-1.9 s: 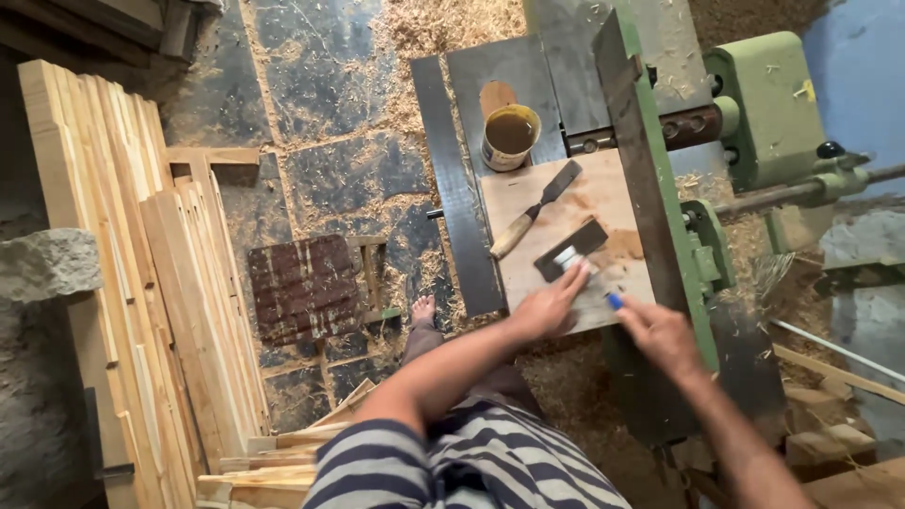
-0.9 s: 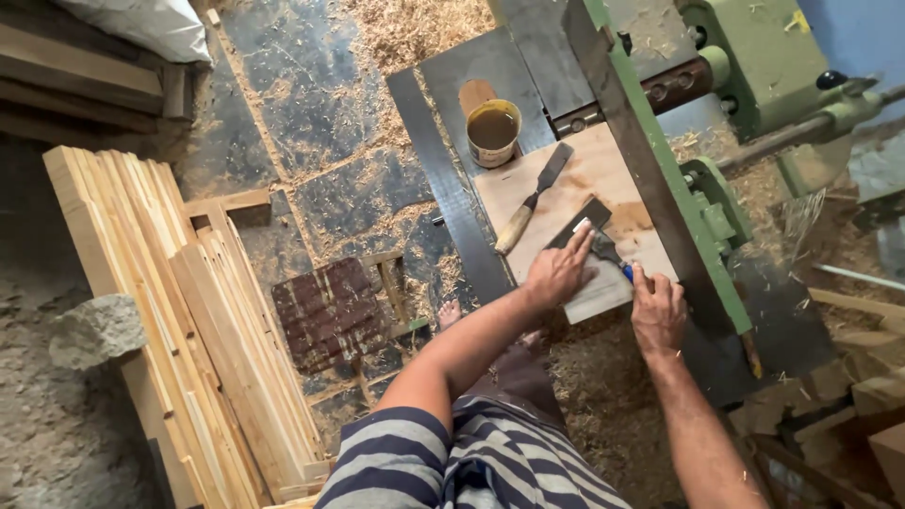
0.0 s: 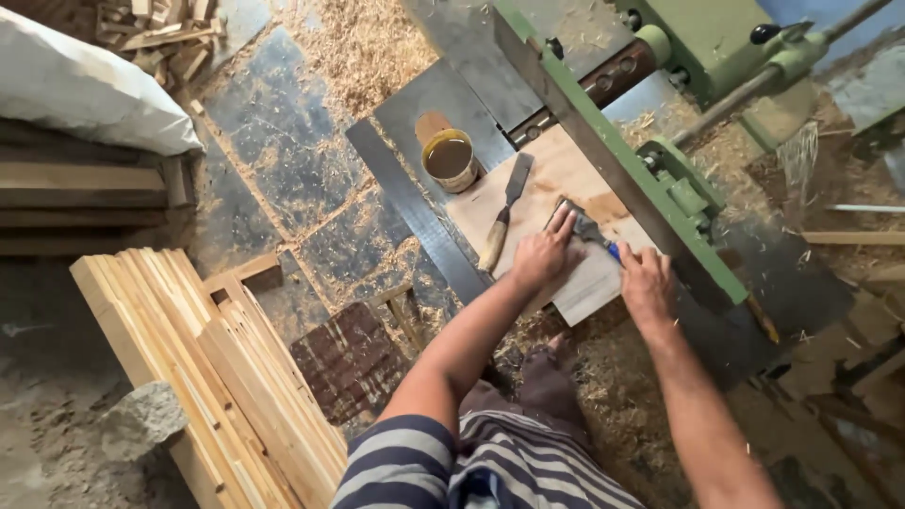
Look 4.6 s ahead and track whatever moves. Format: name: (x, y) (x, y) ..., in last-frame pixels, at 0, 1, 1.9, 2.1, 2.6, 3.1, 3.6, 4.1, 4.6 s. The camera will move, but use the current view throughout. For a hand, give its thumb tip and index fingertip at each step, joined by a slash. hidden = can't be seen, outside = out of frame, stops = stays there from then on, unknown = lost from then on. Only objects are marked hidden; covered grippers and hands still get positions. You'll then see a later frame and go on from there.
wide chisel with blue-collared brown handle: (612, 249) (616, 248) (620, 310) (615, 335) (609, 347) (606, 344) (595, 298) (596, 283) (605, 285)
left hand: (584, 255)/(570, 211) (585, 256)/(575, 207) (583, 268)/(568, 221) (576, 286)/(570, 226) (563, 304)/(583, 264) (566, 295)/(571, 259) (574, 311)/(576, 269) (569, 314)/(562, 263) (582, 324)/(564, 269)
right hand: (624, 269)/(618, 246) (623, 273)/(621, 247) (642, 333)/(623, 306) (637, 360)/(613, 329) (631, 377)/(613, 341) (625, 376)/(608, 339) (600, 311)/(596, 297) (611, 299)/(611, 275) (626, 294)/(623, 273)

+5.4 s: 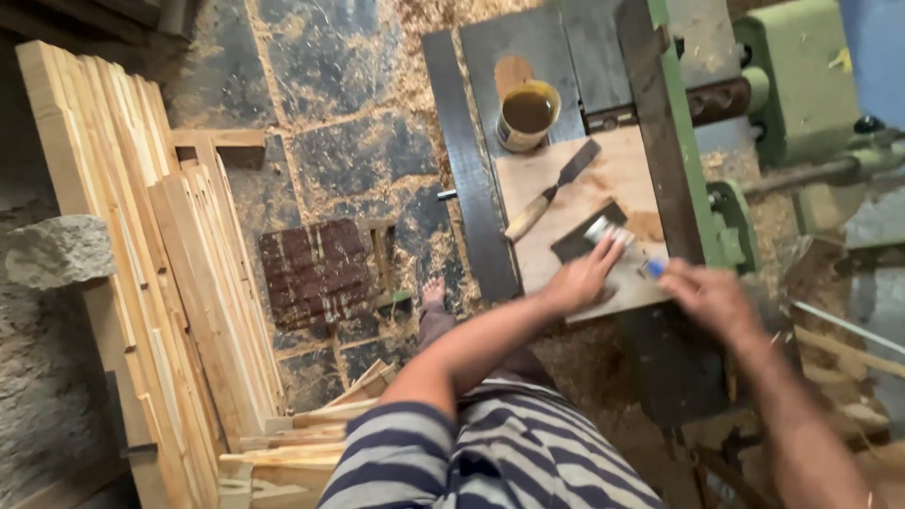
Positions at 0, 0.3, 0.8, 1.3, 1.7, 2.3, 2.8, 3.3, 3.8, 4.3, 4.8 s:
wide chisel with blue-collared brown handle: (653, 267) (660, 259) (664, 256) (674, 255) (658, 264) (666, 256) (664, 264) (642, 280) (647, 271) (663, 278) (662, 269)
left hand: (611, 292)/(618, 238) (618, 287)/(627, 229) (622, 284)/(631, 227) (626, 287)/(637, 231) (613, 296)/(622, 237) (616, 283)/(634, 231) (613, 271)/(637, 229) (614, 273)/(613, 231) (615, 270)/(619, 223) (625, 276)/(632, 230) (637, 264)/(643, 218)
right hand: (662, 287)/(669, 268) (670, 274)/(676, 258) (671, 272)/(678, 258) (684, 274)/(690, 260) (668, 276)/(671, 260) (676, 272)/(683, 255) (671, 276)/(678, 263) (639, 305)/(656, 279) (644, 298)/(659, 274) (665, 303)/(671, 283) (660, 295)/(679, 273)

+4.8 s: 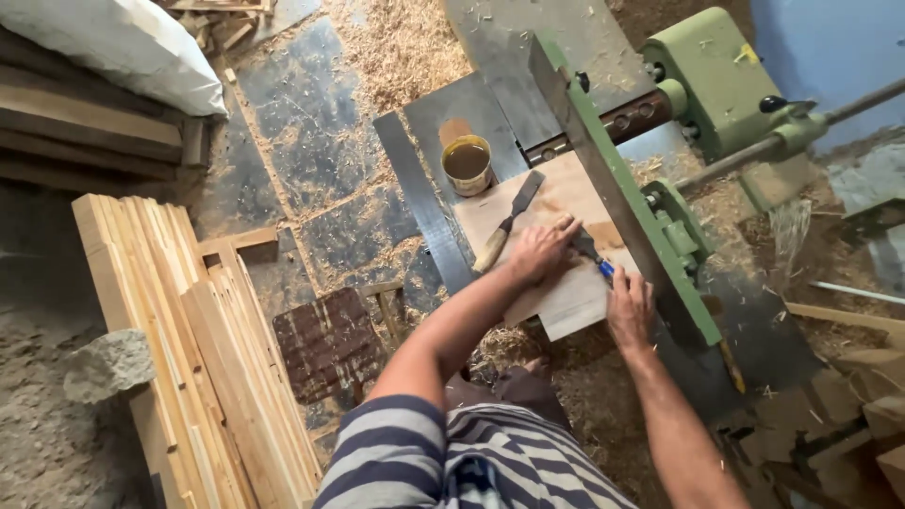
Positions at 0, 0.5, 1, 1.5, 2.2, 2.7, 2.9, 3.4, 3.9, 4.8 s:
wide chisel with blue-collared brown handle: (604, 267) (597, 320) (592, 329) (594, 305) (592, 294) (606, 291) (618, 268) (625, 263) (624, 257) (623, 267)
left hand: (579, 267)/(575, 226) (562, 273)/(559, 213) (555, 289)/(566, 242) (550, 286)/(546, 258) (558, 316)/(559, 272) (567, 326)/(562, 274) (582, 302)/(577, 250) (596, 298)/(584, 246) (597, 291)/(589, 239) (584, 291)/(588, 242)
right hand: (611, 292)/(621, 267) (618, 344)/(595, 316) (612, 358)/(593, 325) (596, 326)/(592, 315) (605, 305)/(607, 285) (627, 300)/(626, 280) (634, 285)/(635, 267) (635, 274)/(639, 255) (637, 269)/(642, 253) (634, 274)/(636, 265)

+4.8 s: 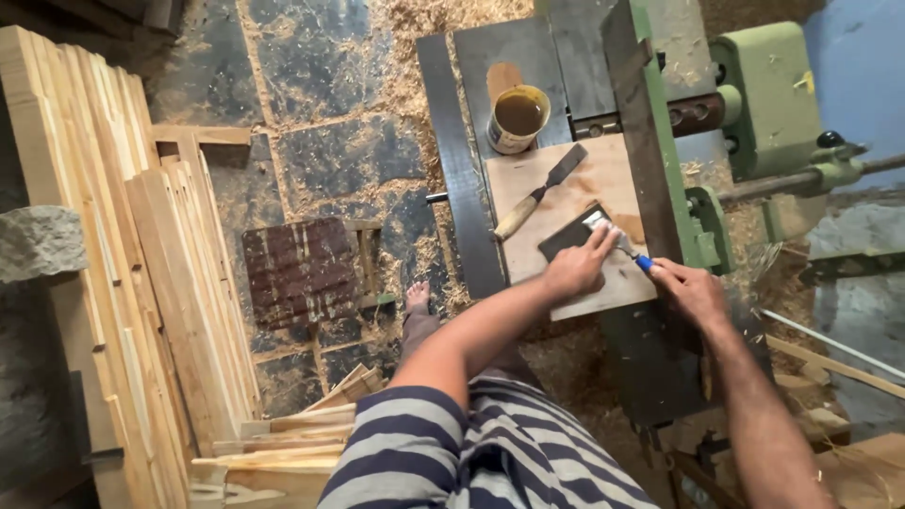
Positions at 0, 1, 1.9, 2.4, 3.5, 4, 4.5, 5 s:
wide chisel with blue-collared brown handle: (642, 262) (607, 291) (597, 301) (594, 303) (607, 278) (608, 267) (614, 266) (617, 261)
left hand: (595, 276)/(614, 228) (573, 290)/(579, 240) (566, 292)/(575, 247) (567, 294)/(576, 248) (562, 296)/(573, 244) (560, 294)/(570, 240) (568, 294)/(576, 237) (567, 286)/(578, 232)
right hand: (653, 271)/(654, 262) (610, 315)/(619, 291) (601, 323)/(614, 296) (597, 322)/(608, 297) (616, 290)/(620, 272) (624, 280)/(624, 261) (627, 271)/(628, 256) (630, 266)/(629, 253)

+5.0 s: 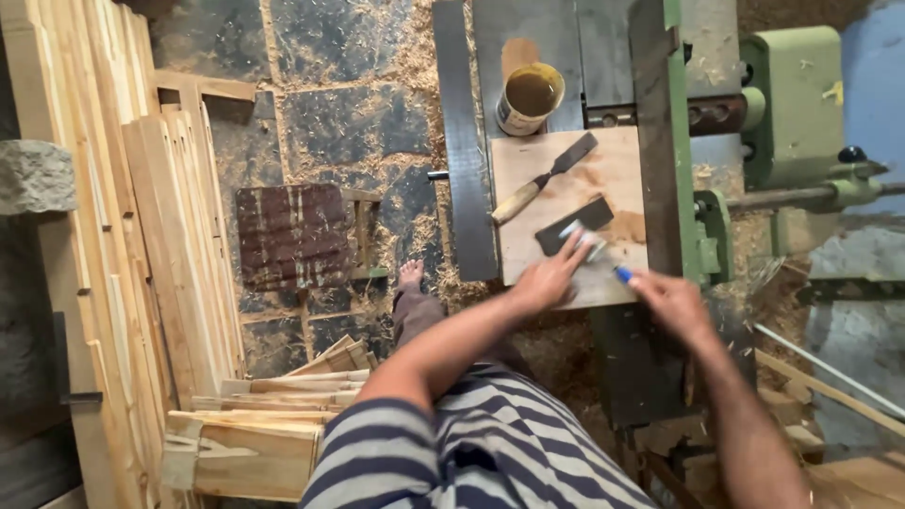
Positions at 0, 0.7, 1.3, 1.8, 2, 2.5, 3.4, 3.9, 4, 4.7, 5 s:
wide chisel with blue-collared brown handle: (622, 273) (619, 280) (592, 292) (629, 278) (621, 309) (622, 345) (605, 273) (581, 258) (576, 264) (608, 248) (584, 253)
left hand: (567, 291)/(587, 237) (592, 269)/(597, 225) (562, 284)/(576, 236) (617, 231)/(626, 197) (615, 254)/(626, 206) (623, 294)/(663, 258) (569, 242)/(576, 217) (543, 241)/(564, 206) (540, 244)/(563, 206) (563, 236)/(585, 195) (545, 240)/(573, 194)
right hand: (635, 279)/(636, 266) (609, 303)/(629, 279) (589, 314)/(607, 292) (626, 291)/(640, 272) (632, 334)/(619, 310) (639, 374)/(623, 336) (590, 292)/(617, 271) (571, 282)/(591, 257) (574, 286)/(587, 260) (596, 271)/(607, 258) (580, 275)/(591, 254)

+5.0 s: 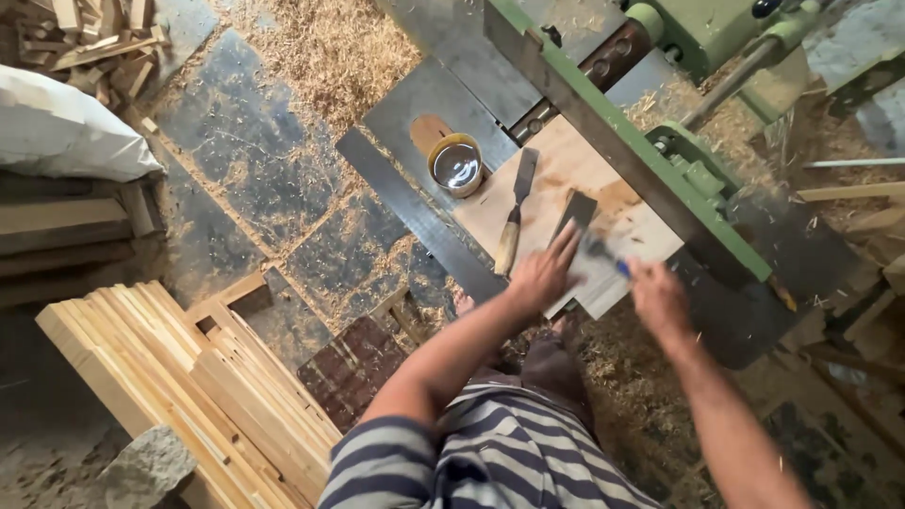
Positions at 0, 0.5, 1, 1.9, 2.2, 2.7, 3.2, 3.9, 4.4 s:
wide chisel with blue-collared brown handle: (622, 266) (620, 261) (616, 267) (604, 275) (595, 287) (597, 291) (592, 297) (613, 244) (627, 245)
left hand: (583, 282)/(576, 229) (582, 274)/(572, 225) (594, 273)/(590, 228) (580, 283)/(577, 236) (577, 292)/(569, 245) (572, 301)/(569, 249) (565, 303)/(566, 251) (592, 247)/(587, 198) (602, 285)/(599, 246)
right hand: (632, 282)/(628, 259) (628, 276)/(626, 253) (613, 280)/(622, 257) (616, 280)/(612, 259) (606, 296)/(606, 273) (601, 302)/(601, 277) (602, 299)/(599, 278) (614, 255)/(620, 230) (637, 258)/(631, 235)

